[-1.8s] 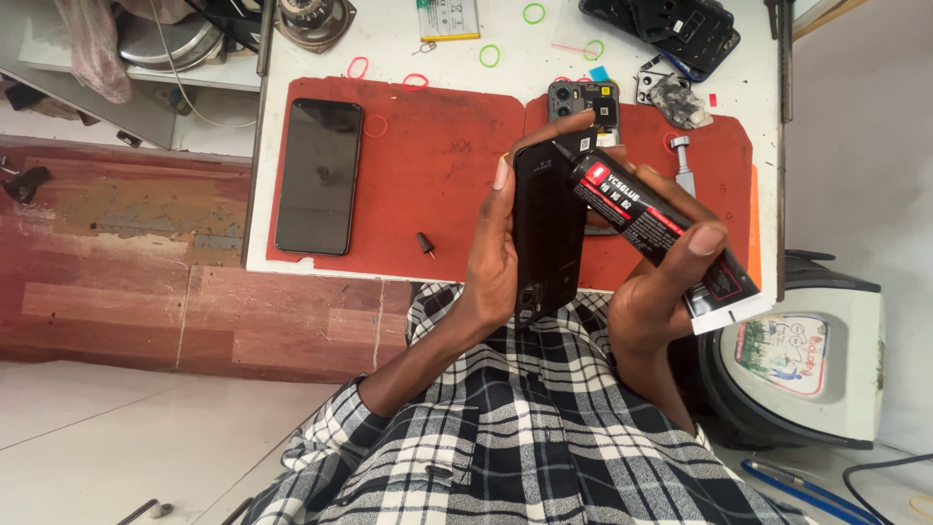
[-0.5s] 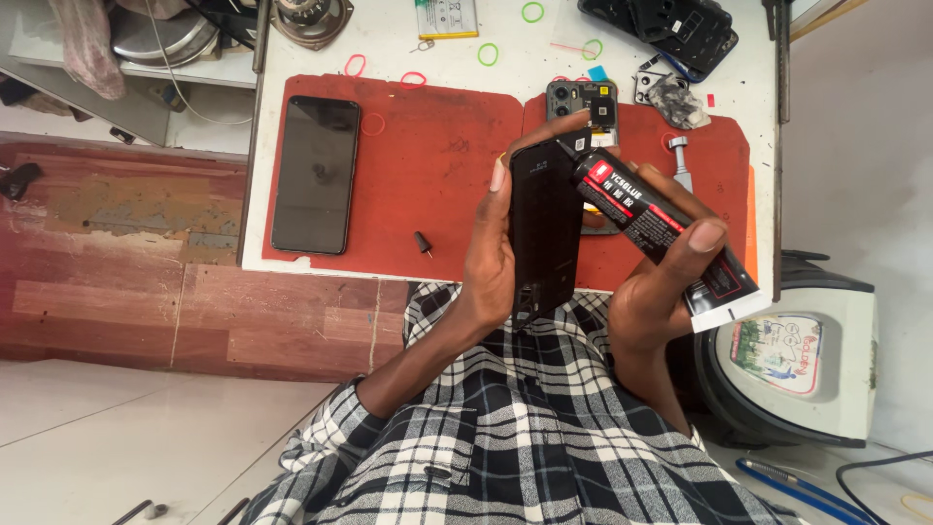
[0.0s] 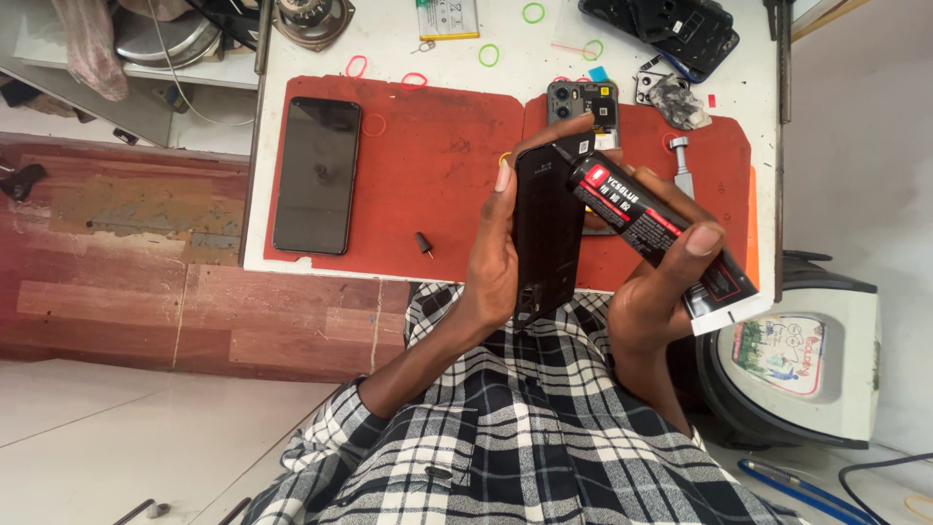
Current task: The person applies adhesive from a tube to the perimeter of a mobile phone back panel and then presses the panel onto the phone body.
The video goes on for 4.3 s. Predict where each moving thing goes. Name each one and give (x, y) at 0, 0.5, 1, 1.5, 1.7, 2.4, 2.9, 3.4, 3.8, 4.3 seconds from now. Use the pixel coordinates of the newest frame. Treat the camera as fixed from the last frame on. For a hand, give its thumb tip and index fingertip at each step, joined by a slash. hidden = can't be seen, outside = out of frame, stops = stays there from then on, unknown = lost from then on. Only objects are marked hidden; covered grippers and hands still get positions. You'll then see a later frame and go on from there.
black phone back panel: (550, 227) (550, 228) (548, 232) (547, 231) (547, 232) (546, 230) (547, 231) (546, 231) (544, 197) (581, 202)
black and red glue tube: (662, 233) (662, 232) (675, 226) (673, 225) (673, 225) (674, 226) (685, 221) (725, 217) (679, 174) (735, 150)
left hand: (492, 165)/(574, 132) (496, 165)/(573, 136) (494, 165)/(575, 134) (492, 168)/(573, 130) (493, 164)/(580, 131) (490, 171)/(573, 129) (490, 168)/(575, 133) (482, 159)/(577, 131) (456, 201)/(473, 91) (460, 278)/(452, 119)
right hand: (704, 237)/(651, 197) (703, 235)/(661, 195) (712, 226)/(669, 188) (713, 222)/(665, 188) (716, 221)/(669, 186) (713, 224)/(669, 190) (729, 217)/(683, 181) (782, 214)/(733, 177) (745, 205)/(672, 149) (769, 170)/(731, 114)

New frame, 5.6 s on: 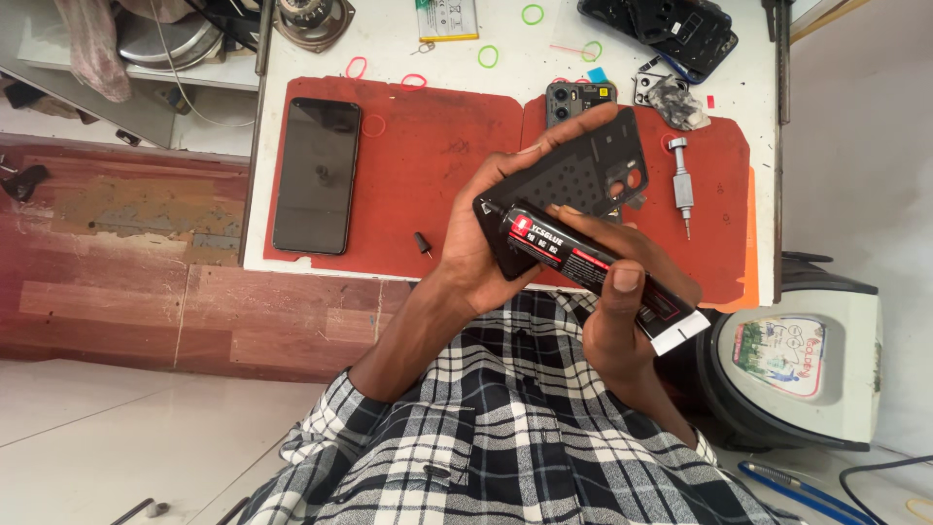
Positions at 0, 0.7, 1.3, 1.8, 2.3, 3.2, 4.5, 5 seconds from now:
black and red glue tube: (598, 270) (597, 267) (600, 268) (617, 252) (598, 265) (617, 250) (627, 237) (612, 248)
left hand: (528, 147)/(601, 121) (523, 153)/(600, 112) (521, 154)/(594, 116) (523, 151)/(593, 117) (519, 150)/(590, 114) (516, 151)/(584, 115) (503, 145)/(575, 114) (506, 144)/(576, 114)
right hand: (626, 266)/(573, 217) (626, 259)/(576, 219) (630, 257)/(584, 220) (646, 244)/(595, 211) (631, 257)/(579, 220) (648, 241)/(597, 210) (655, 227)/(604, 197) (645, 236)/(595, 207)

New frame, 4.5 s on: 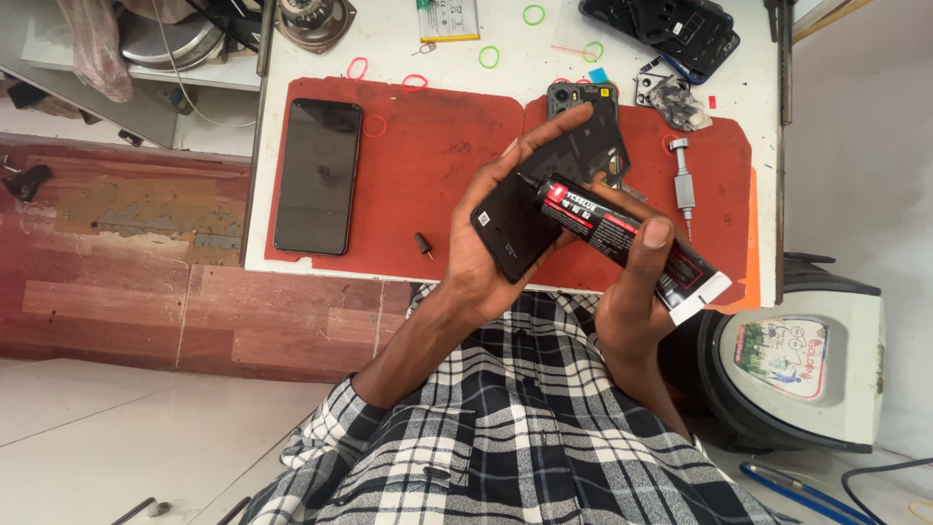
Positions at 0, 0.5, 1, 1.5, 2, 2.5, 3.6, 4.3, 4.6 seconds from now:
black and red glue tube: (628, 238) (613, 249) (631, 236) (622, 244) (634, 234) (639, 236) (643, 238) (639, 236) (647, 227)
right hand: (657, 228)/(606, 198) (647, 237)/(597, 207) (662, 225)/(613, 193) (656, 231)/(605, 200) (664, 223)/(614, 194) (671, 222)/(624, 194) (676, 232)/(631, 199) (673, 230)/(626, 199) (681, 217)/(636, 186)

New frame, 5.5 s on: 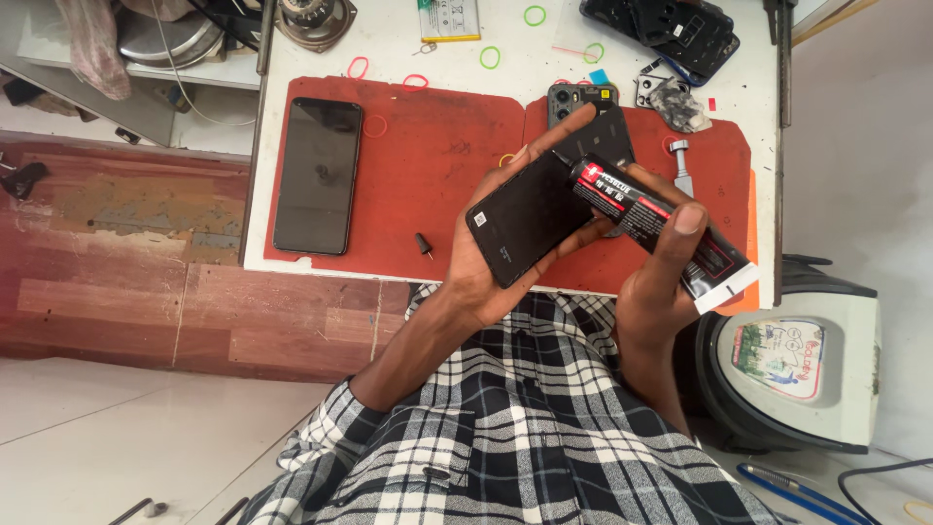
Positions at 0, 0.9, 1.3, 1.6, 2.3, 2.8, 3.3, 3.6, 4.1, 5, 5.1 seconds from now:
black phone back panel: (550, 194) (549, 197) (549, 200) (549, 200) (543, 196) (546, 197) (546, 198) (545, 197) (533, 211) (518, 226) (522, 228)
black and red glue tube: (659, 223) (660, 221) (656, 221) (659, 223) (673, 227) (657, 229) (670, 219) (663, 222) (764, 185) (664, 252) (662, 253)
left hand: (514, 149)/(583, 114) (513, 150)/(583, 118) (514, 151)/(585, 119) (518, 153)/(588, 121) (512, 150)/(580, 120) (514, 149)/(580, 122) (511, 149)/(581, 115) (515, 149)/(582, 114) (481, 142)/(577, 121) (513, 149)/(590, 131) (513, 148)/(594, 131)
right hand: (689, 214)/(644, 181) (689, 210)/(647, 179) (685, 211)/(642, 177) (689, 211)/(644, 178) (714, 218)/(661, 185) (694, 222)/(645, 188) (702, 210)/(659, 180) (698, 212)/(659, 183) (829, 187)/(747, 152) (701, 246)/(653, 212) (693, 247)/(648, 207)

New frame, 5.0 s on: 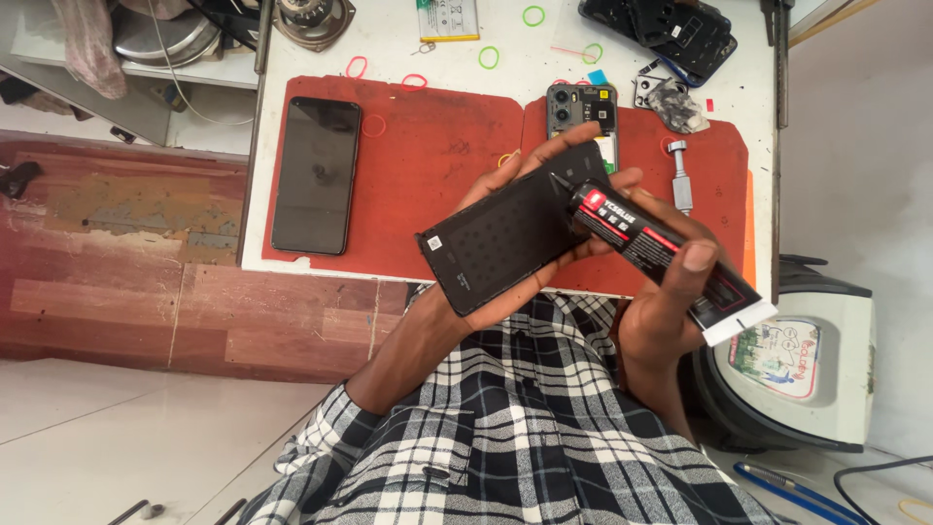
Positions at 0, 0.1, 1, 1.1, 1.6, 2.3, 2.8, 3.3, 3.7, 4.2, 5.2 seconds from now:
black and red glue tube: (665, 254) (662, 255) (663, 252) (666, 252) (666, 247) (679, 237) (660, 244) (674, 234) (666, 237) (678, 226) (679, 221)
left hand: (513, 150)/(590, 132) (514, 149)/(595, 131) (528, 154)/(606, 134) (531, 153)/(606, 132) (530, 153)/(603, 130) (531, 155)/(601, 131) (527, 155)/(597, 128) (529, 153)/(596, 124) stops
right hand: (702, 248)/(653, 213) (694, 248)/(648, 208) (692, 240)/(648, 210) (695, 240)/(652, 204) (693, 239)/(652, 207) (705, 229)/(664, 201) (691, 233)/(645, 210) (705, 223)/(657, 193) (702, 228)/(651, 195) (708, 220)/(663, 186) (711, 211)/(666, 178)

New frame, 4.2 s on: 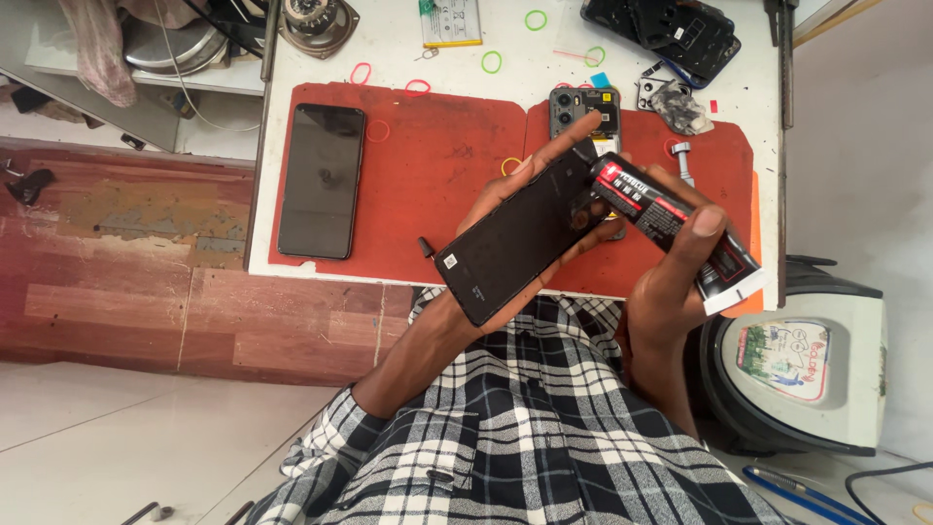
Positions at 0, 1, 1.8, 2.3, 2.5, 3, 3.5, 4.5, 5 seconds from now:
black phone back panel: (525, 230) (523, 229) (521, 229) (522, 230) (523, 230) (516, 234) (453, 234) (244, 208) (384, 175)
black and red glue tube: (676, 226) (678, 221) (680, 219) (685, 221) (688, 218) (732, 216) (613, 152) (307, 175) (466, 207)
small black glue cap: (426, 246) (426, 246) (426, 246) (426, 246) (426, 246) (426, 246) (427, 246) (429, 245) (539, 218)
left hand: (530, 155)/(590, 118) (531, 151)/(582, 115) (528, 154)/(580, 112) (531, 153)/(583, 111) (530, 154)/(584, 114) (512, 154)/(579, 117) (435, 163)/(495, 106) (351, 191)/(287, 144) (471, 230)/(453, 188)
right hand: (706, 220)/(662, 186) (709, 211)/(664, 178) (714, 209)/(672, 176) (720, 208)/(675, 177) (722, 207)/(677, 173) (782, 205)/(713, 172) (692, 135)/(618, 111) (431, 263)/(438, 231) (539, 228)/(545, 209)

